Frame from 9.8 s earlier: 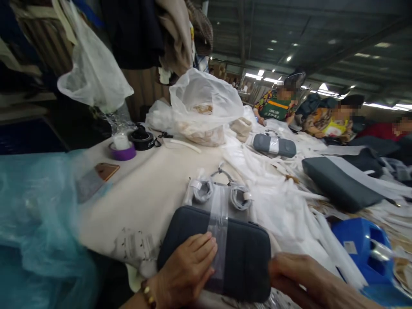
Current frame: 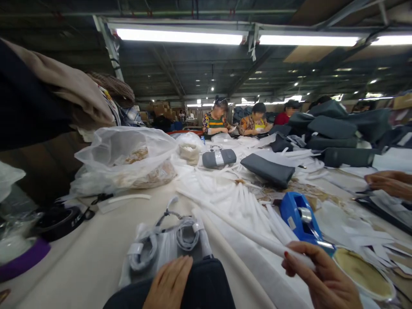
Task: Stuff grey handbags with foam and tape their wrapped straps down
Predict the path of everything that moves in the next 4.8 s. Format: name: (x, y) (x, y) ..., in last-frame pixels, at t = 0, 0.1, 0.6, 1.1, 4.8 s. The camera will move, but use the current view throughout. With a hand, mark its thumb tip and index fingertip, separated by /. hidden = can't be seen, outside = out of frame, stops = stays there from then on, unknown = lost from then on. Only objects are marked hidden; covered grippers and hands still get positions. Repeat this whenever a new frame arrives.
grey handbag with wrapped straps: (171, 283) (170, 290) (186, 290) (186, 294) (169, 307)
white foam tube: (248, 232) (256, 245) (279, 272) (263, 291) hidden
left hand: (198, 303)/(196, 260) (200, 301)/(197, 263) (210, 306)/(203, 287) outside/(197, 298) outside/(126, 308)
right hand: (290, 257)/(290, 252) (295, 263)/(293, 260) (330, 280)/(322, 284) (291, 276)/(289, 293) unknown

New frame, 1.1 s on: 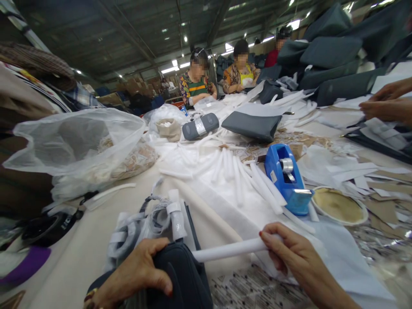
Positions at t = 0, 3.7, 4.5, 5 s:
grey handbag with wrapped straps: (158, 270) (156, 276) (158, 277) (156, 281)
left hand: (175, 289)/(171, 269) (109, 292)/(121, 284) (109, 285)/(119, 271) (116, 282)/(126, 278)

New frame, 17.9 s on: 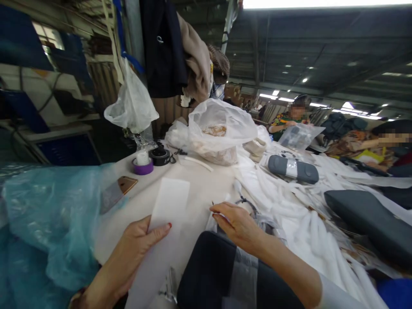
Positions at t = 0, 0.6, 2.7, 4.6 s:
grey handbag with wrapped straps: (238, 270) (235, 227) (221, 221) hidden
flat white foam strip: (161, 236) (174, 217) (203, 235) (205, 241)
left hand: (176, 225)/(176, 224) (182, 214)/(180, 213) (216, 218)/(211, 216) (218, 222)/(214, 218)
right hand: (215, 215)/(210, 216) (202, 223)/(204, 229) (216, 216)/(217, 227) unknown

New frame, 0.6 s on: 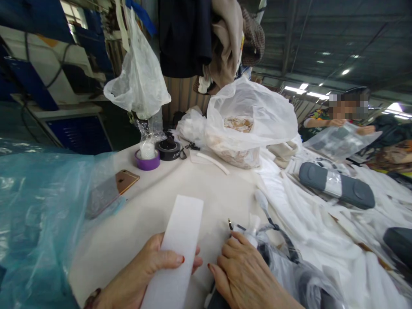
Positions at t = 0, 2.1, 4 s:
grey handbag with wrapped straps: (270, 288) (244, 269) hidden
flat white foam strip: (175, 253) (214, 277) (215, 279)
left hand: (186, 256)/(184, 243) (233, 253)/(227, 247) (234, 253)/(228, 243)
right hand: (214, 265)/(216, 272) (237, 257)/(237, 276) unknown

